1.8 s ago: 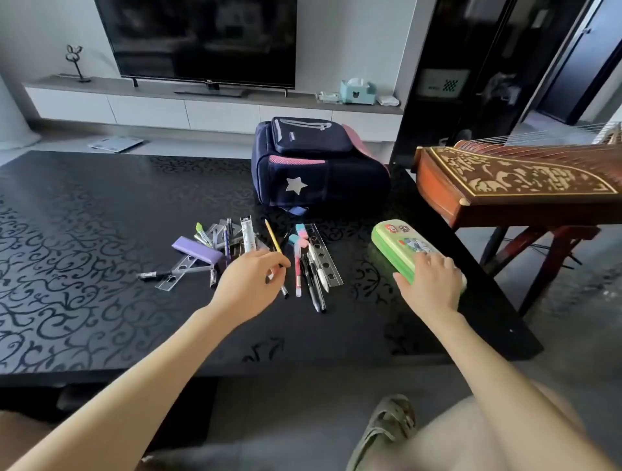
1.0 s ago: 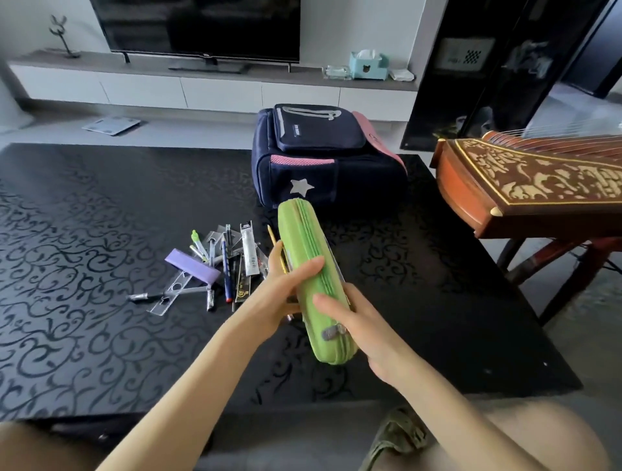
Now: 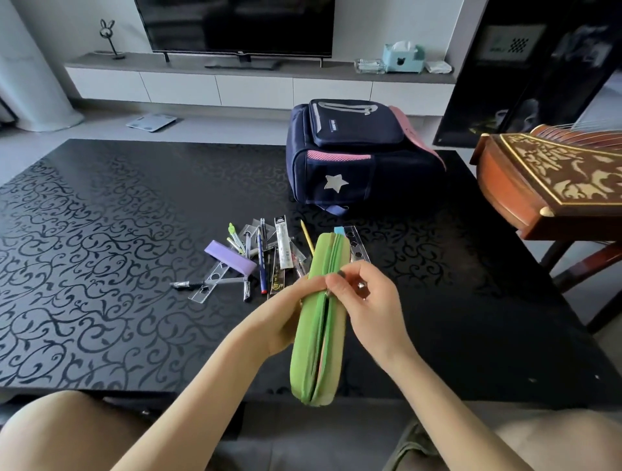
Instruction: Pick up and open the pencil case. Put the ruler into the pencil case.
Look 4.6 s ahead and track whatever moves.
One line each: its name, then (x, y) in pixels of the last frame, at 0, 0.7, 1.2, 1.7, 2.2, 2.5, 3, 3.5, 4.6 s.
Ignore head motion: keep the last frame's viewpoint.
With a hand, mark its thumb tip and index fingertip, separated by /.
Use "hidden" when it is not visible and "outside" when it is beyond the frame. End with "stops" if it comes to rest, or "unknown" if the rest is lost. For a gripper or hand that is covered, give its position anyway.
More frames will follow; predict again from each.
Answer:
green zippered pencil case: (322, 319) (324, 342) (300, 298) (295, 354) (299, 334) (297, 328) (297, 321) stops
clear stencil ruler: (357, 247) (357, 247) (357, 247) (357, 247) (365, 264) (383, 265) (404, 276) (386, 337) hidden
clear gel pen with black cap: (207, 283) (207, 283) (207, 283) (207, 283) (207, 283) (207, 283) (207, 283) (207, 283) (194, 284)
left hand: (338, 281)/(345, 292) (334, 364)/(337, 280) (316, 303)/(293, 264) (234, 391)/(250, 323) (245, 292)/(250, 283) (242, 279)/(244, 265) (302, 377)/(308, 348) (284, 360)/(292, 338) (193, 295)/(190, 304)
right hand: (326, 274)/(330, 282) (372, 251)/(371, 264) (301, 332)/(310, 284) (337, 391)/(308, 329) (375, 277)/(387, 291) (396, 278)/(404, 282) (425, 309)/(432, 311) (426, 335)/(412, 324) (241, 290)/(244, 282)

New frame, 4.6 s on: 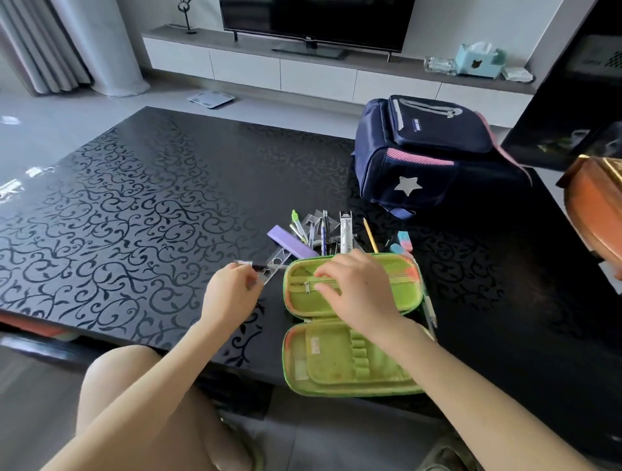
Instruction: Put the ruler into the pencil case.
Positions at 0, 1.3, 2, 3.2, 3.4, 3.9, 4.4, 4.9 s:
clear stencil ruler: (278, 261) (241, 248) (332, 297) (356, 363) (352, 367) stops
purple rectangular box: (292, 244) (293, 225) (304, 238) stops
clear gel pen with black cap: (264, 266) (285, 227) (280, 240) stops
left hand: (260, 276)/(254, 284) (202, 271)/(203, 271) (278, 311)/(275, 304) (322, 300)/(314, 312) (323, 300)/(315, 310) (323, 299)/(319, 304) (280, 241)/(284, 242) (276, 231)/(285, 228)
right hand: (315, 281)/(316, 274) (297, 237)/(304, 230) (389, 265)/(389, 270) (406, 340)/(422, 336) (381, 367)/(388, 372) (373, 336)/(368, 336) (340, 222)/(339, 227) (308, 227)/(317, 212)

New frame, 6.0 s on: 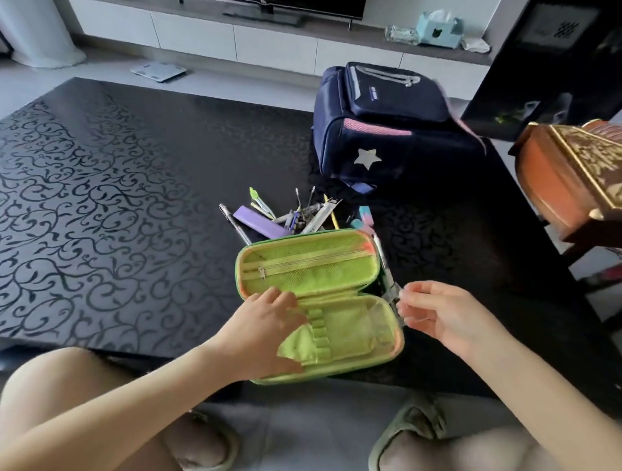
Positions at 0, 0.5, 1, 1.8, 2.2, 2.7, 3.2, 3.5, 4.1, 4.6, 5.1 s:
green zippered pencil case: (317, 303) (315, 304) (319, 304) (298, 310) (229, 301) stops
clear triangular set square: (391, 295) (347, 333) hidden hidden hidden hidden hidden hidden hidden hidden hidden
clear triangular set square: hidden hidden hidden (336, 221) (346, 201) (283, 318) (262, 342) (232, 337) (246, 327) stops
clear plastic protractor: hidden hidden hidden hidden (332, 242) (332, 242) (332, 242) (332, 242) (332, 242) (329, 249) (340, 322)
left hand: (304, 369)/(309, 317) (293, 289)/(277, 299) (283, 257)/(281, 254) (245, 247)/(255, 241) (180, 240)/(192, 230) (207, 256)/(205, 238) (217, 315)/(224, 300) (207, 280)/(204, 289) stops
right hand: (395, 298)/(398, 294) (367, 320)/(369, 322) (350, 218)/(350, 230) (354, 222)/(351, 225) (361, 199)/(356, 202) (286, 314)/(288, 318) (286, 338)/(287, 340) (240, 341)/(239, 337) (281, 323)/(275, 321) (325, 264)/(334, 243) (340, 366)/(340, 325)

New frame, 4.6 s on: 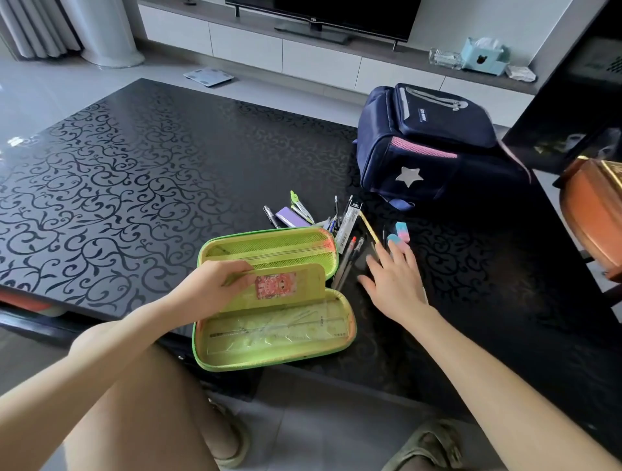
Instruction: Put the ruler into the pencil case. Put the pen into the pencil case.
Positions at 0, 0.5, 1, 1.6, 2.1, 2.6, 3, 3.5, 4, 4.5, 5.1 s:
clear plastic protractor: (365, 260) (373, 332) (380, 334) (311, 325) hidden hidden hidden hidden hidden hidden hidden
slim black pen: (384, 247) (384, 247) (384, 247) (384, 247) (350, 283) (248, 302) (230, 307) (273, 304) (266, 306) (267, 310) (269, 316)
yellow pencil: (371, 231) (371, 231) (371, 231) (371, 231) (371, 231) (371, 231) (371, 231) (364, 242) (374, 226) (254, 275) (233, 320)
left hand: (254, 274)/(253, 280) (255, 274)/(252, 282) (257, 274)/(255, 279) (259, 294)/(261, 294) (270, 300)/(271, 303) (239, 306)/(241, 298) (231, 302)/(229, 301) (275, 311)/(267, 298) (259, 311)/(255, 301) (265, 289)/(266, 288) (210, 314)/(217, 315)
right hand: (360, 274)/(370, 255) (369, 375)/(371, 336) (399, 338)/(397, 337) (325, 307)/(329, 303) (348, 298)/(350, 306) (322, 309)/(321, 310) (323, 310)/(322, 314) (361, 265)/(364, 260) (372, 251)/(370, 266) (257, 323)/(259, 323) (330, 310)/(326, 314)

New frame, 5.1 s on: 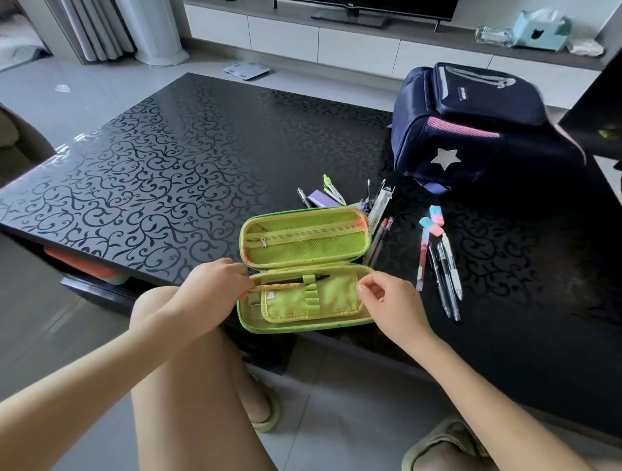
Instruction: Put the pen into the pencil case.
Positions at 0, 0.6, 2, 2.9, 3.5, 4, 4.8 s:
yellow pencil: (269, 287) (308, 285) (297, 288) stops
thick black pen: (440, 283) (440, 283) (268, 305) (296, 296) (301, 292) (292, 300) (292, 300)
green and silver drawing compass: (333, 189) (333, 189) (333, 189) (333, 189) (333, 189) (333, 189) (327, 167)
left hand: (248, 282)/(254, 285) (296, 287)/(295, 281) (251, 305)/(260, 299) (290, 298)/(284, 302) (296, 293)/(293, 278) (299, 223)/(292, 208) (280, 223)/(285, 207)
right hand: (359, 285)/(356, 289) (374, 272)/(369, 276) (356, 285)/(354, 292) (333, 289)/(329, 284) (341, 284)/(340, 275) (382, 218)/(383, 218) (342, 177)/(343, 182)

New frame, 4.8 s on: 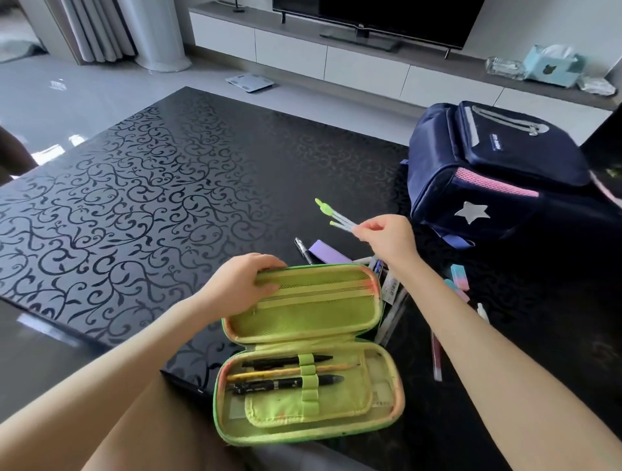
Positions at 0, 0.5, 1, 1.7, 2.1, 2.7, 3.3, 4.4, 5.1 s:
green and silver drawing compass: (337, 217) (261, 275) (247, 276) (341, 272) (309, 293) (299, 323) stops
purple rectangular box: (330, 253) (330, 253) (330, 253) (330, 253) (330, 253) (330, 253) (330, 253) (329, 263) (290, 281)
thin pen refills: hidden (376, 249) (376, 249) (376, 249) (376, 249) (376, 249) (332, 230) hidden hidden
left hand: (278, 285)/(285, 263) (249, 307)/(245, 301) (235, 307)/(237, 302) (279, 304)/(263, 296) (274, 299)/(266, 296) (276, 298)/(266, 297) (276, 296)/(267, 299) (277, 297)/(272, 307) (275, 302)/(274, 309)
right hand: (355, 229)/(355, 236) (274, 293)/(275, 289) (258, 296)/(261, 297) (345, 290)/(360, 301) (315, 281)/(312, 285) (368, 227)/(378, 242) (347, 233)/(347, 234) (333, 271)/(343, 260) (291, 295)/(301, 286)

